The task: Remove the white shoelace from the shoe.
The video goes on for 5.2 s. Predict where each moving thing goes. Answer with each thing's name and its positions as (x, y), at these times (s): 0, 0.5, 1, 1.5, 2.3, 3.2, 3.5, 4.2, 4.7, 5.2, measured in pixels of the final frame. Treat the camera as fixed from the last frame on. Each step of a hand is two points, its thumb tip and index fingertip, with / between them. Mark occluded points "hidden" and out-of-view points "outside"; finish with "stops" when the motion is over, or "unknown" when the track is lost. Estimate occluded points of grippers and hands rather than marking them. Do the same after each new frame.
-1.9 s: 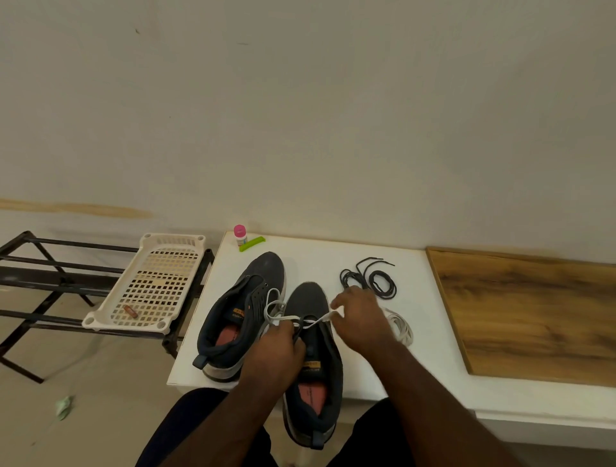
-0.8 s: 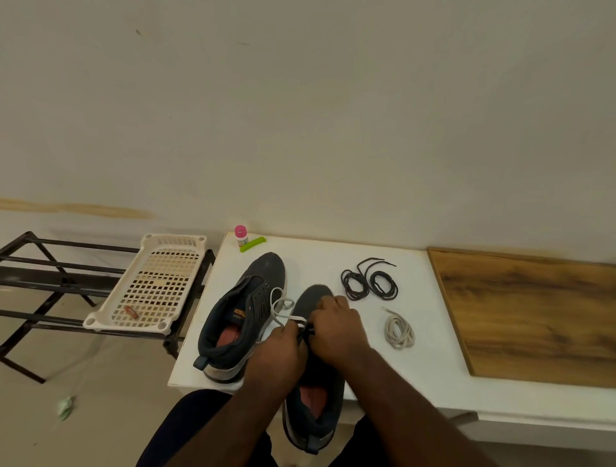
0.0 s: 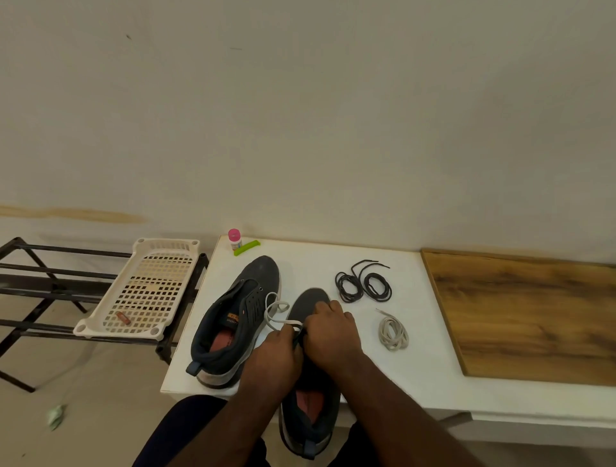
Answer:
white shoelace: (280, 316) (281, 315) (315, 321) (315, 324) (321, 323) (331, 313) (327, 339) (329, 328) (302, 311) (297, 323)
left hand: (300, 336)/(299, 329) (296, 336)/(296, 329) (307, 337)/(305, 318) (311, 360)/(324, 342) (312, 356)/(324, 333) (310, 353)/(322, 331) (308, 357)/(324, 335) (307, 350)/(319, 332) (294, 306)/(304, 309) (279, 299)/(283, 290)
right hand: (308, 329)/(310, 327) (309, 327)/(312, 324) (338, 325)/(331, 314) (344, 295)/(336, 296) (327, 318)/(333, 321) (344, 273)/(339, 282) (322, 320)/(332, 328) (333, 289)/(329, 298) (296, 322)/(291, 330) (313, 317)/(314, 300)

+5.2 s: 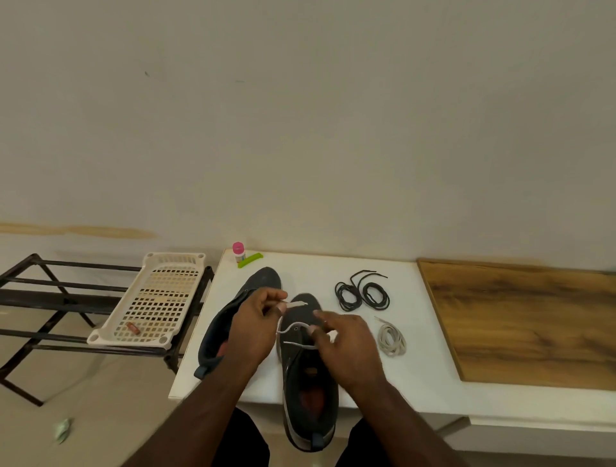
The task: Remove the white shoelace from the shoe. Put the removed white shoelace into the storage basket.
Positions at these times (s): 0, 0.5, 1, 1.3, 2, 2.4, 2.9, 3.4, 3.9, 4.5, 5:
white shoelace: (297, 327) (311, 342) (322, 348) (320, 336) (320, 326) (325, 325) (319, 311) (324, 324) (323, 320) (338, 328) (348, 329)
left hand: (281, 305)/(284, 297) (302, 302)/(304, 296) (315, 315)/(317, 323) (297, 294)/(300, 300) (310, 295)/(317, 305) (314, 289)/(313, 297) (315, 301)/(319, 308) (324, 329)/(326, 342) (317, 311)/(333, 313) (324, 317)/(327, 326) (336, 316)/(333, 328)
right hand: (313, 321)/(314, 306) (306, 307)/(305, 316) (319, 291)/(314, 299) (314, 309)/(296, 312) (324, 285)/(306, 287) (324, 305)/(313, 321) (328, 303)/(322, 322) (326, 303)/(324, 320) (326, 299)/(326, 320) (349, 309)/(342, 318) (391, 335)/(397, 340)

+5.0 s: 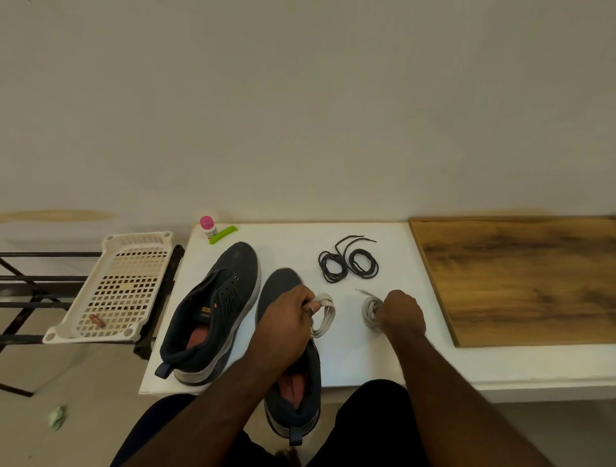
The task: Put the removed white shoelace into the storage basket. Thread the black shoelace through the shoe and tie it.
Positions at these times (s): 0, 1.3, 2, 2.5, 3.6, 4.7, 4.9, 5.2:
dark grey sneaker: (291, 360) (291, 360) hidden hidden (291, 345) stops
white shoelace: (322, 315) (117, 265) (128, 244) (125, 249) (123, 255) stops
coiled white shoelace: (372, 312) (156, 250) (130, 248) (131, 250) (147, 252) stops
black shoelace: (333, 265) (333, 265) (333, 265) (333, 265) (333, 265) (298, 248) (279, 265) (270, 274)
left hand: (313, 296)/(310, 309) (100, 255)/(104, 264) (121, 246)/(119, 248) (110, 247)/(108, 244) (290, 299)/(281, 274) (284, 265)/(290, 257) (252, 253)/(266, 259) (257, 252)/(263, 268)
right hand: (380, 306)/(387, 310) (164, 242)/(168, 242) (142, 240)/(142, 241) (144, 244)/(141, 240) (310, 285)/(312, 272) (307, 247)/(307, 227) (321, 251)/(321, 233) (345, 290)/(341, 276)

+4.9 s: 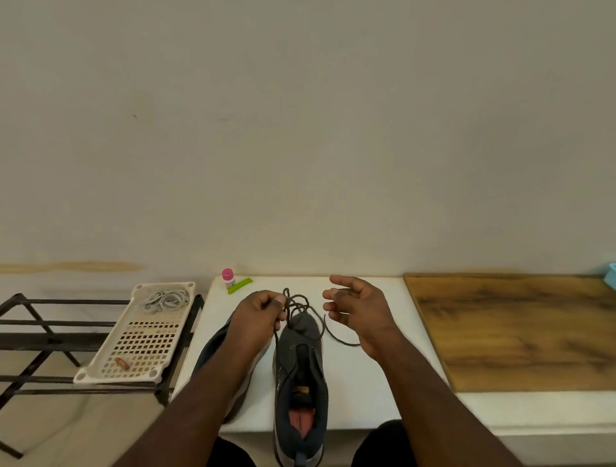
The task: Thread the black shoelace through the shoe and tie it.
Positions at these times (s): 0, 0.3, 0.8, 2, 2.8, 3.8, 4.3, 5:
black shoelace: (295, 308) (288, 316) (303, 312) (316, 311) (305, 313) (379, 363) stops
left hand: (277, 296)/(289, 301) (282, 294)/(286, 308) (292, 296)/(298, 307) (281, 296)/(293, 297) (282, 315)/(290, 312) (302, 350)/(306, 349) stops
right hand: (333, 294)/(332, 281) (351, 332)/(347, 321) (333, 328)/(333, 316) (331, 309)/(332, 314) (320, 308)/(314, 307) (330, 341)/(327, 344) (327, 351)/(322, 351) (323, 351)/(316, 354)

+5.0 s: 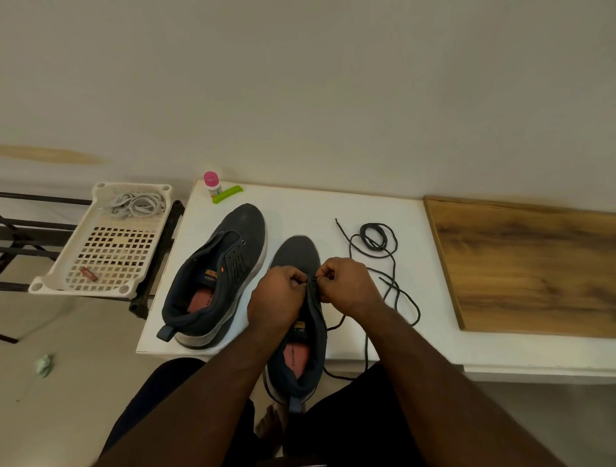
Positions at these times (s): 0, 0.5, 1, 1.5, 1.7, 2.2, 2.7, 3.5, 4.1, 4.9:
left hand: (302, 280)/(307, 280) (301, 278)/(300, 278) (298, 278)/(297, 280) (295, 284)/(282, 275) (285, 281)/(280, 282) (277, 281)/(280, 275) (276, 280)/(281, 274) (274, 281)/(279, 272) (273, 276)/(280, 282) (265, 256)/(270, 258)
right hand: (324, 280)/(316, 283) (320, 285)/(311, 285) (308, 275)/(305, 268) (303, 265)/(298, 263) (296, 272)/(293, 278) (287, 282)/(284, 288) (289, 282)/(284, 284) (286, 279)/(283, 284) (291, 278)/(285, 280) (289, 312)/(280, 292)

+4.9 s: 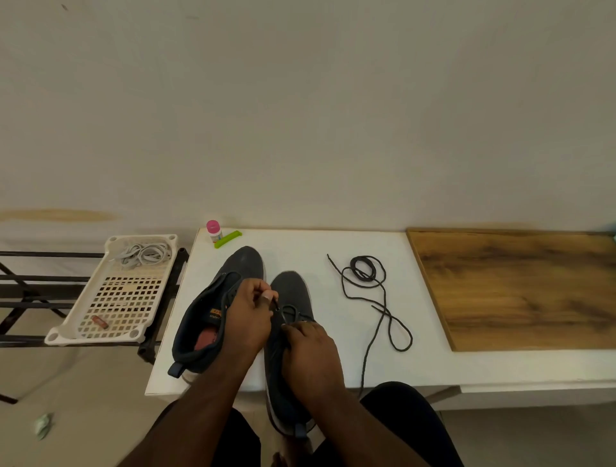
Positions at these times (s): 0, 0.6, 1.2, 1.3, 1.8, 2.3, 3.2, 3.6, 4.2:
black shoelace: (380, 321) (384, 325) (363, 340) (363, 339) (354, 308) (347, 311) (341, 309) (342, 309) (339, 304)
left hand: (265, 291)/(269, 293) (274, 298)/(273, 306) (283, 310)/(277, 302) (283, 309)/(279, 304) (282, 283)/(281, 285) (279, 293)/(279, 302) (285, 309)/(281, 307) (276, 319)/(279, 311) (287, 318)/(269, 294)
right hand: (288, 340)/(279, 325) (288, 342)/(281, 332) (289, 340)/(282, 338) (289, 340)/(282, 337) (289, 342)/(280, 331) (287, 341)/(279, 333) (285, 341)/(278, 337) (288, 339)/(281, 337) (378, 312)/(376, 306)

